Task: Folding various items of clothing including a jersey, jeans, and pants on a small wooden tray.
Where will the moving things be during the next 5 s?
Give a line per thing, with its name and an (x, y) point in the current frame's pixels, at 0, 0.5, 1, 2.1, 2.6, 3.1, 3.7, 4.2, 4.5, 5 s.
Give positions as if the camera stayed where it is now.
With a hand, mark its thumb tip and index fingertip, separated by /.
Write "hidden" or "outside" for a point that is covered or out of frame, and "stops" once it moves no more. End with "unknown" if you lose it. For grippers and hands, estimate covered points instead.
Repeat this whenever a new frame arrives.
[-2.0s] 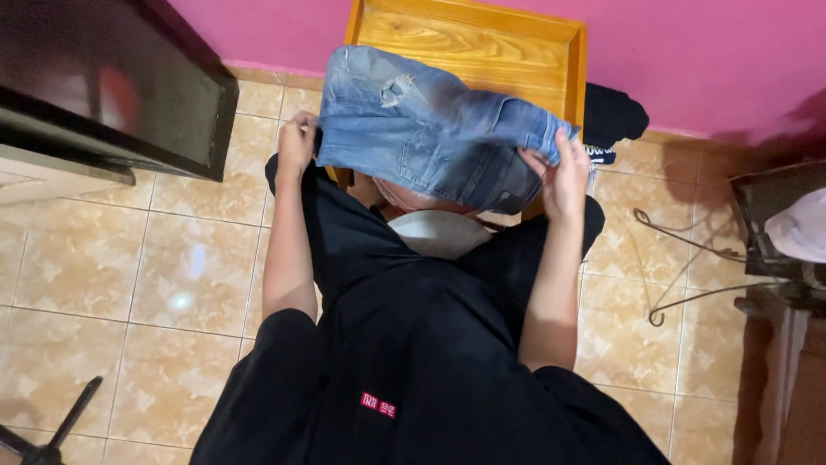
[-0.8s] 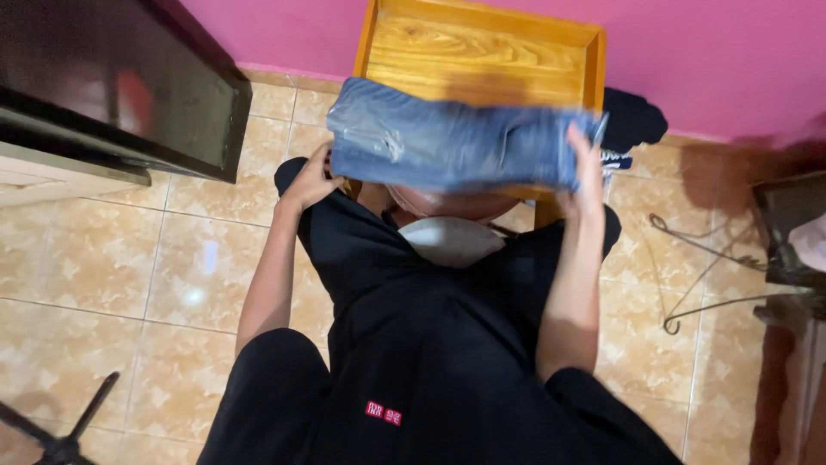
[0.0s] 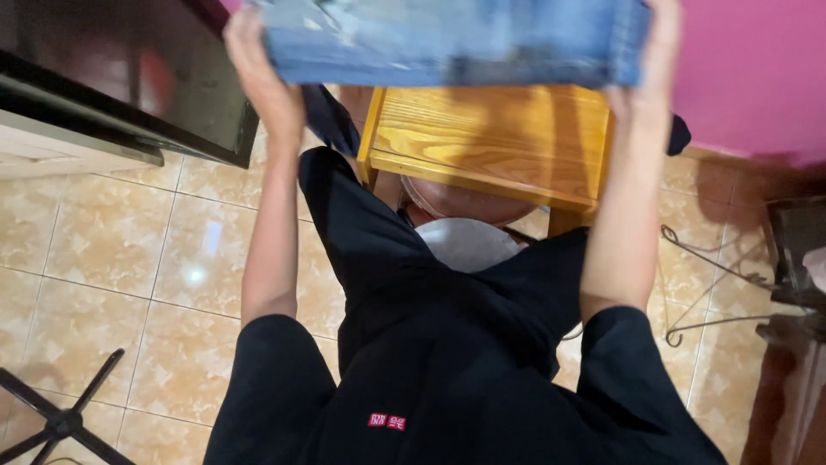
blue ripped jeans: (445, 39) (501, 120) (507, 114) (463, 100) (456, 102) (449, 102) (421, 92) (440, 92) (444, 98) (482, 118)
left hand: (273, 41)/(258, 10) (395, 133)/(400, 115) (356, 123)/(358, 115) (525, 173)/(522, 150) (538, 184)/(533, 154) (493, 161)/(491, 149) (470, 157)/(440, 152) (466, 146)/(457, 109) (473, 184)/(468, 116) (531, 206)/(532, 136)
right hand: (612, 32)/outside (609, 150)/(620, 137) (612, 148)/(623, 129) (520, 87)/(543, 54) (529, 94)/(568, 55) (544, 81)/(544, 71) (441, 90)/(460, 55) (483, 114)/(513, 90) (458, 130)/(478, 116) (531, 141)/(541, 129)

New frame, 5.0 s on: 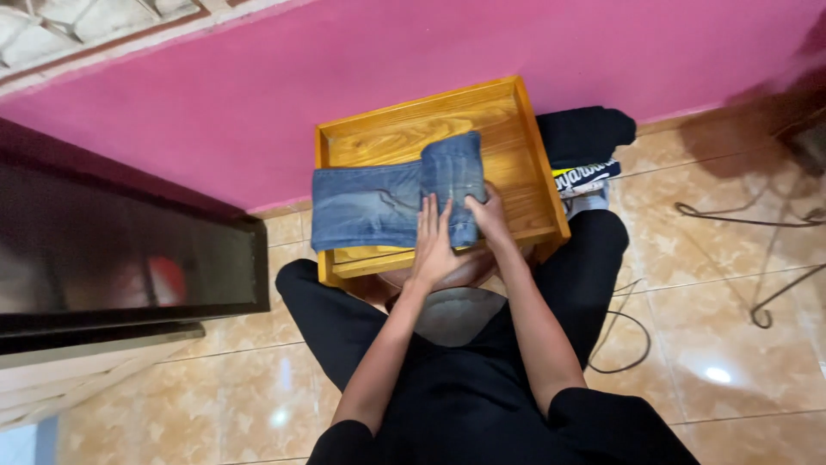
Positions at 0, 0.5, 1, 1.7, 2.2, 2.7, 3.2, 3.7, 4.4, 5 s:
blue ripped jeans: (407, 200) (395, 188) (379, 192) (386, 192) (397, 187) (392, 182) (372, 190) (377, 192) (442, 175) (416, 186)
left hand: (481, 256)/(450, 198) (420, 220)/(401, 225) (377, 172)/(379, 148) (416, 183)/(401, 153) (446, 253)/(412, 207) (415, 229)/(370, 212) (374, 222)/(349, 207) (386, 225)/(363, 208) (375, 222)/(368, 214) (379, 221)/(354, 212)
right hand: (462, 197)/(469, 182) (416, 188)/(413, 164) (401, 218)/(400, 181) (419, 223)/(435, 191) (432, 197)/(456, 172) (405, 180)/(423, 158) (404, 199)/(407, 191) (393, 198)/(415, 185) (424, 182)/(439, 169) (414, 190)/(432, 184)

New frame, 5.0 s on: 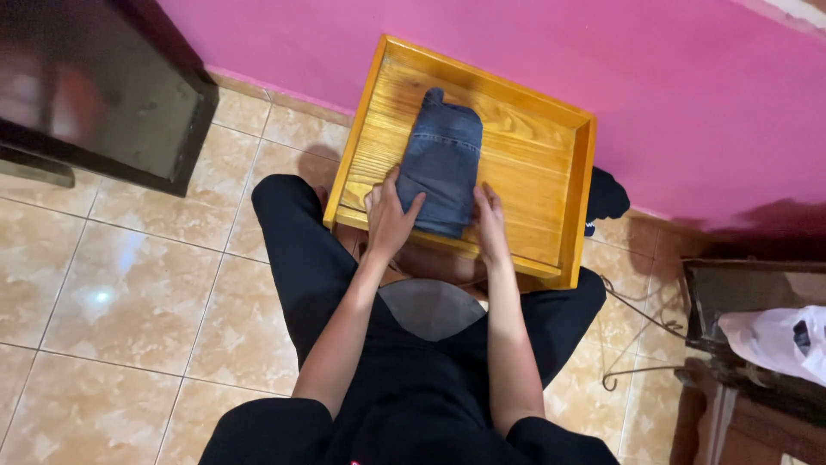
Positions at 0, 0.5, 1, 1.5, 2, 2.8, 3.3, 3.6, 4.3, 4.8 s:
blue ripped jeans: (441, 165) (466, 167) (329, 107) (238, 144) stops
black pants: (608, 195) (608, 195) (608, 195) (608, 195) (608, 195) (585, 186) (590, 187) (609, 185) (695, 226) (625, 189)
left hand: (426, 196)/(399, 170) (430, 198)/(408, 168) (254, 109)/(211, 97) (250, 238)/(259, 238) (385, 138)/(385, 137) (540, 191)/(542, 175) (541, 192)/(539, 176) (542, 193)/(540, 177) (546, 196)/(543, 180) (553, 205)/(557, 191)
right hand: (475, 185)/(482, 182) (482, 195)/(475, 189) (439, 150)/(451, 107) (610, 233)/(604, 224) (614, 253)/(615, 249) (584, 196)/(613, 209) (594, 203)/(608, 215) (624, 197)/(629, 200) (755, 228)/(736, 239) (607, 212)/(610, 223)

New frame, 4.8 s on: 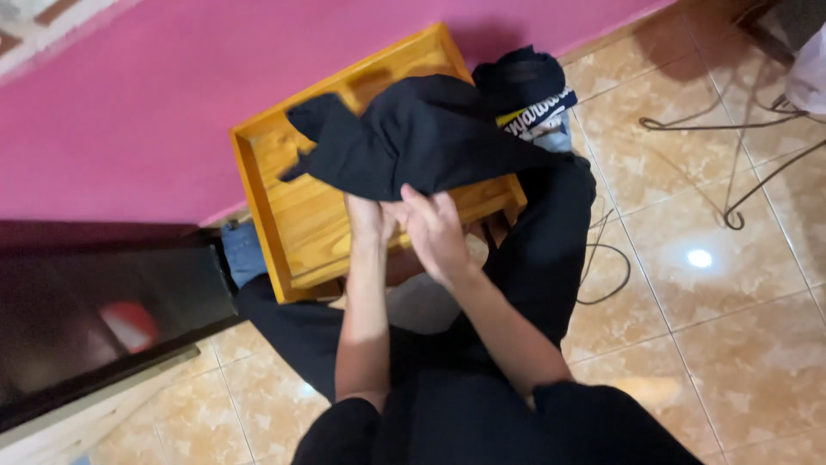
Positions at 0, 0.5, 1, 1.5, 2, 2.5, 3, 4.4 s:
black pants: (416, 136) (310, 143) (247, 238) (370, 195) (316, 213) (329, 206) (321, 209) (320, 213)
left hand: (369, 203)/(397, 165) (199, 272)/(222, 214) (66, 362)/(67, 310) (183, 301)/(182, 297) (165, 292)/(126, 287) (256, 285)/(237, 257) (254, 291)/(239, 272) (192, 303)/(168, 280)
right hand: (407, 177)/(415, 185) (532, 163)/(494, 156) (492, 144)/(449, 133) (499, 153)/(499, 142) (442, 209)/(448, 239) (284, 290)/(275, 278) (255, 284)/(219, 275) (222, 326)/(202, 273)

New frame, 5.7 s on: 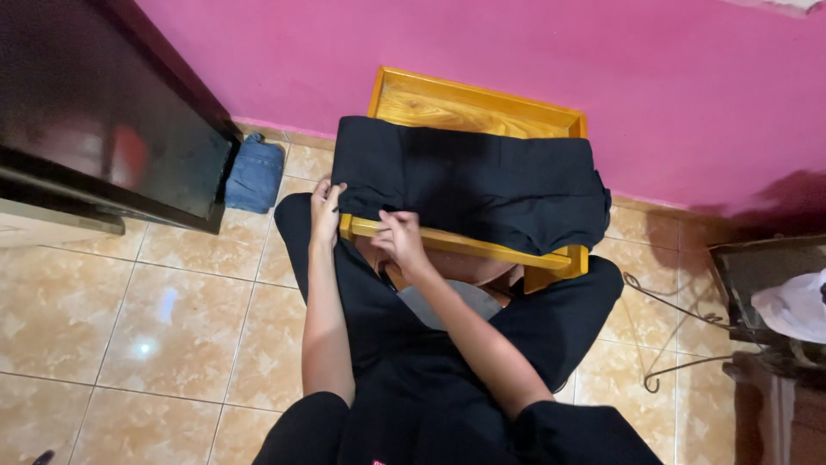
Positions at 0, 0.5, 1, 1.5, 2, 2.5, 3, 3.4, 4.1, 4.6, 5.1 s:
black pants: (467, 183) (511, 192) (505, 191) (507, 187) (528, 180) (526, 187) (527, 186) (520, 172) (503, 181) (507, 184) (504, 188)
left hand: (345, 183)/(343, 185) (449, 199)/(443, 188) (415, 198)/(400, 199) (419, 205)/(401, 190) (472, 205)/(480, 182) (612, 303)/(649, 294) (553, 289)/(577, 283) (511, 290)/(528, 286) (470, 268)/(504, 293) (422, 220)/(424, 184) (407, 215)/(418, 182)
right hand: (384, 210)/(391, 216) (384, 223)/(415, 196) (425, 200)/(423, 208) (429, 238)/(438, 212) (432, 223)/(465, 193) (489, 207)/(488, 208) (494, 206)/(491, 213) (482, 191)/(480, 201) (449, 193)/(441, 202) (436, 211)/(427, 218) (420, 241)/(440, 205)

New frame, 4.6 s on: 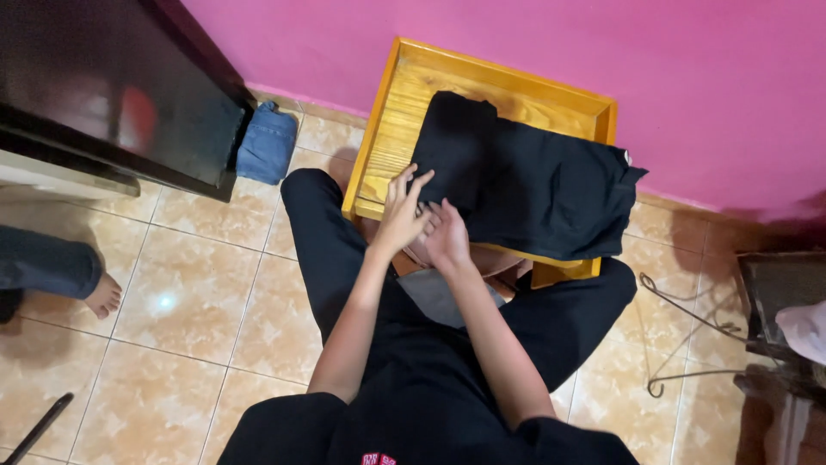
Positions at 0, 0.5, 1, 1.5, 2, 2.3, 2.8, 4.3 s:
black pants: (523, 178) (519, 183) (555, 186) (554, 185) (495, 170) (499, 172) (550, 164) (486, 148)
left hand: (428, 210)/(433, 173) (415, 202)/(428, 170) (500, 212)/(518, 207) (473, 211)/(476, 193) (443, 200)/(436, 169) (444, 205)/(438, 171) (564, 207)/(574, 172) (476, 168)/(431, 138)
right hand: (445, 200)/(436, 206) (425, 231)/(449, 195) (446, 211)/(475, 191) (505, 206)/(492, 204) (458, 223)/(450, 223) (477, 244)/(488, 202) (526, 217)/(530, 204) (514, 209)/(485, 198)

